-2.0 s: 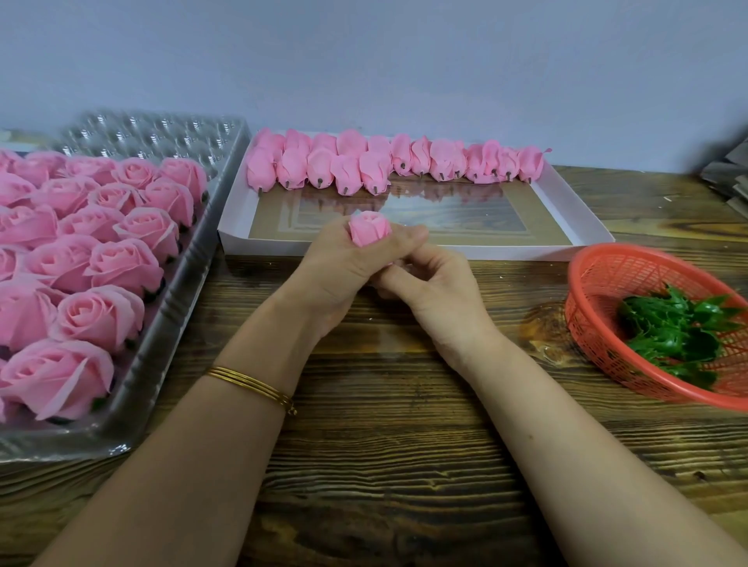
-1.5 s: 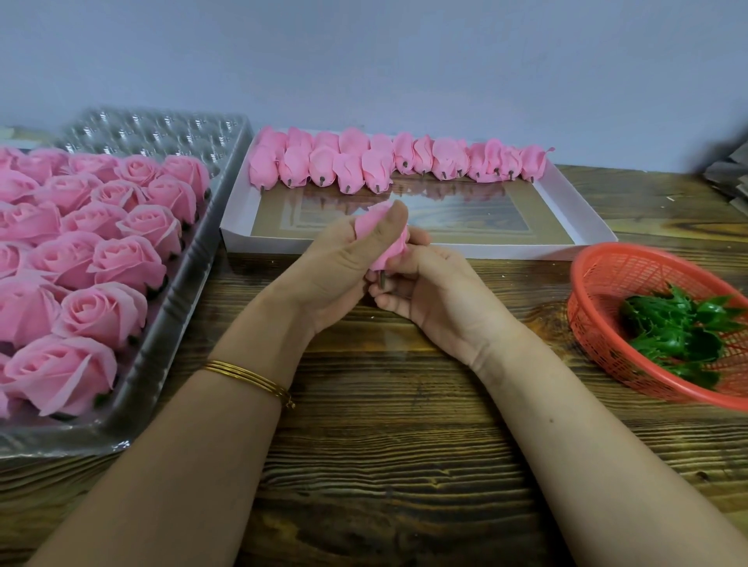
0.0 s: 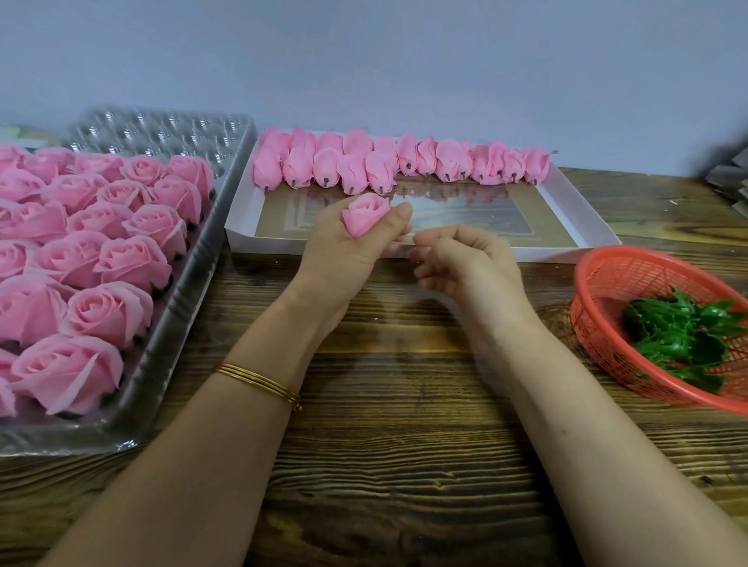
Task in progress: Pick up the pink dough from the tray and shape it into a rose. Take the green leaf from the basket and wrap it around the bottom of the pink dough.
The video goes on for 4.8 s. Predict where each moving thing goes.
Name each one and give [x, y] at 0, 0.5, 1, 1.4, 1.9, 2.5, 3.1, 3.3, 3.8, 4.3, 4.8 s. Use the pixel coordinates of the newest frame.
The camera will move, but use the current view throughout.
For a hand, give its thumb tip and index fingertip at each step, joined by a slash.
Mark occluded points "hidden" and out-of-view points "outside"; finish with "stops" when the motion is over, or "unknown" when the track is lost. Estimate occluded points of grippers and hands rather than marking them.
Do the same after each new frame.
pink rose: [366, 219] [377, 223] [381, 230] [381, 229] [380, 229] [381, 230] [380, 230] [380, 230] [378, 228] [361, 218] [362, 221]
green leaf calyx: hidden hidden hidden hidden hidden [616, 277] [630, 255] [636, 239] [537, 199] [434, 236] [395, 268]
left hand: [400, 211]/[400, 227] [412, 220]/[401, 234] [422, 236]/[396, 248] [419, 232]/[402, 242] [419, 232]/[401, 242] [420, 234]/[405, 241] [420, 234]/[402, 242] [419, 233]/[401, 241] [416, 229]/[401, 238] [401, 205]/[390, 224] [397, 198]/[398, 221]
right hand: [421, 253]/[412, 244] [498, 224]/[495, 221] [597, 258]/[605, 252] [602, 303]/[626, 287] [629, 333]/[615, 314] [598, 295]/[595, 281] [585, 258]/[606, 249] [594, 236]/[608, 238] [503, 204]/[516, 180] [415, 248]/[418, 225] [381, 287]/[384, 259]

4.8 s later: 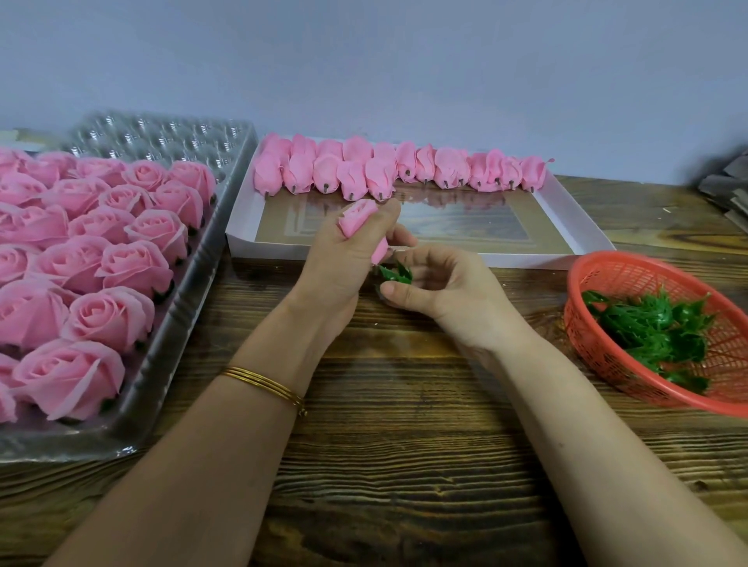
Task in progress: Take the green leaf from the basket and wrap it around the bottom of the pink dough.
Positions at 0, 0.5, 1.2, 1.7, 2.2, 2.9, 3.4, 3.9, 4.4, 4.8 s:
pink rose: [363, 228] [377, 232] stops
left hand: [397, 205]/[399, 228] [411, 213]/[420, 231] [408, 211]/[421, 228] [417, 213]/[428, 233] [405, 209]/[427, 226] [401, 205]/[422, 227] [399, 204]/[417, 222] [404, 204]/[425, 233] [401, 202]/[429, 228] [404, 212]/[423, 232]
right hand: [381, 293]/[384, 265] [366, 288]/[381, 241] [373, 284]/[386, 253] [379, 289]/[384, 260] [390, 292]/[384, 257] [391, 281]/[392, 250] [391, 277]/[385, 255] [390, 280]/[384, 257] [395, 267]/[378, 255] [394, 268]/[383, 252]

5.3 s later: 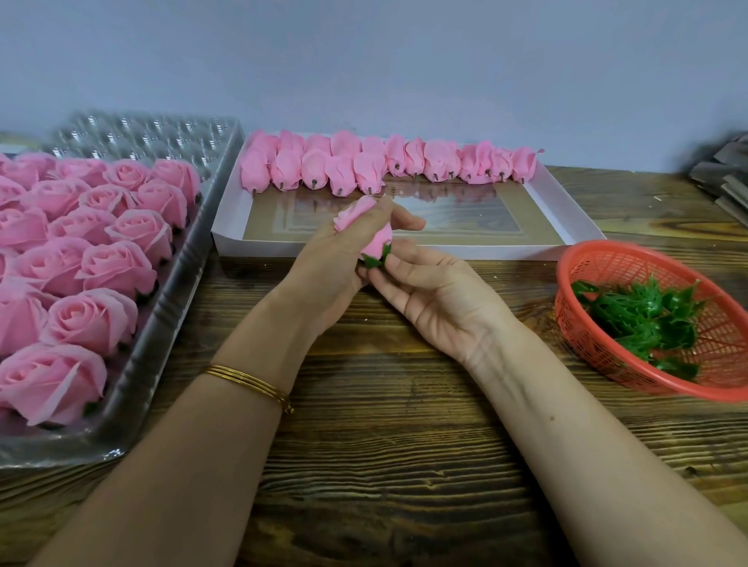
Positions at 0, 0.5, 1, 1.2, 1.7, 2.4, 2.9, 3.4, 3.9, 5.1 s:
pink rose: [365, 226] [371, 230] [379, 240] [382, 245] [388, 230] [377, 236] [382, 245] [378, 242] [385, 254] [403, 269]
green leaf calyx: [374, 260] [374, 261] [374, 273] [375, 280] hidden hidden hidden hidden hidden hidden
left hand: [390, 206]/[416, 229] [399, 207]/[429, 212] [407, 223]/[442, 219] [419, 233]/[448, 226] [414, 249]/[402, 212] [429, 272]/[418, 230] [424, 270]/[426, 255] [425, 246]/[396, 267] [415, 282]/[420, 279] [437, 311]/[441, 283]
right hand: [380, 265]/[365, 246] [387, 265]/[372, 245] [390, 276]/[373, 252] [384, 279]/[368, 255] [389, 268]/[375, 246] [369, 287]/[411, 232] [374, 294]/[411, 224] [421, 253]/[417, 215] [373, 248]/[374, 232] [389, 240]/[377, 222]

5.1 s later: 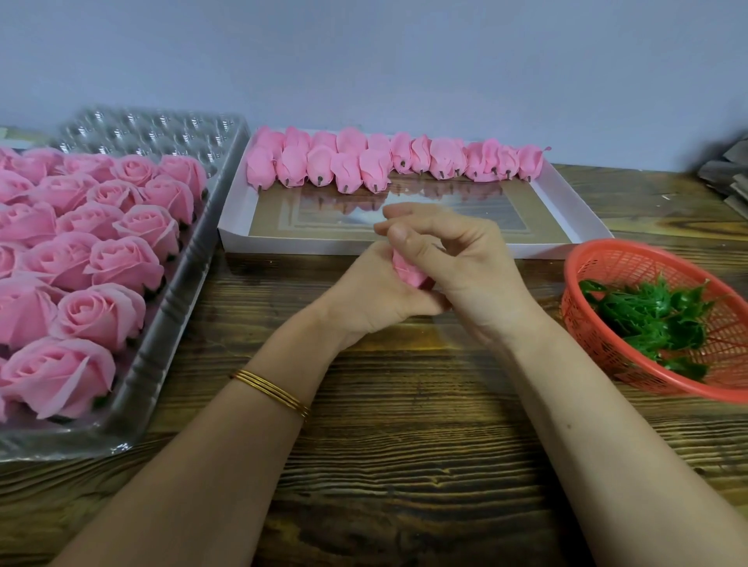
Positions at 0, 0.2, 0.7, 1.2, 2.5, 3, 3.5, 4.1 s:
pink rose: [409, 267] [414, 261] [413, 257] [412, 255] [417, 257] [405, 249] [394, 246] [401, 251]
left hand: [444, 309]/[448, 281] [442, 315]/[434, 298] [430, 312]/[443, 285] [435, 314]/[434, 292] [444, 330]/[438, 303] [438, 309]/[424, 289] [424, 294]/[420, 277] [427, 294]/[416, 278]
right hand: [397, 237]/[384, 218] [386, 250]/[374, 230] [372, 259]/[359, 235] [376, 262]/[365, 231] [388, 285]/[374, 249] [399, 263]/[382, 216] [400, 226]/[370, 217] [418, 231]/[399, 206]

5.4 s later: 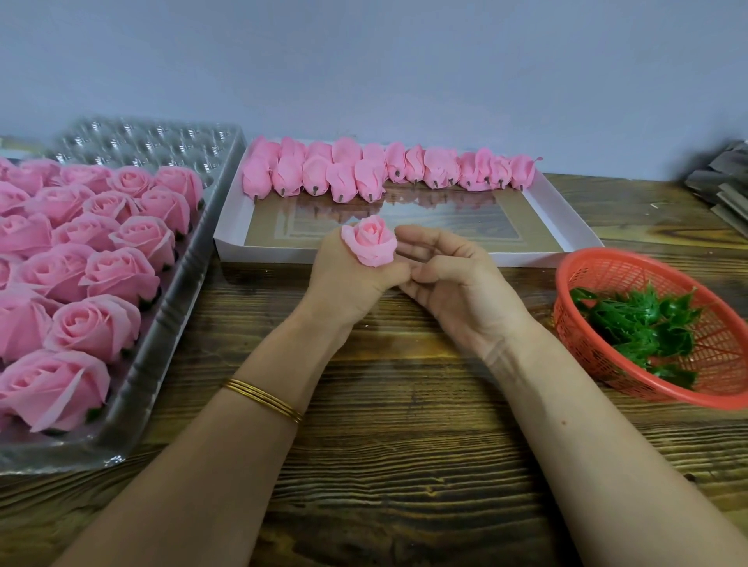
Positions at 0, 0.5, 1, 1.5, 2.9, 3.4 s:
left hand: [414, 274]/[396, 270] [424, 261]/[395, 253] [424, 262]/[401, 256] [425, 259]/[403, 256] [409, 244]/[393, 230] [405, 245]/[397, 234]
right hand: [409, 282]/[393, 237] [376, 293]/[373, 254] [371, 291]/[366, 250] [369, 287]/[363, 253] [384, 289]/[367, 269] [373, 284]/[395, 240]

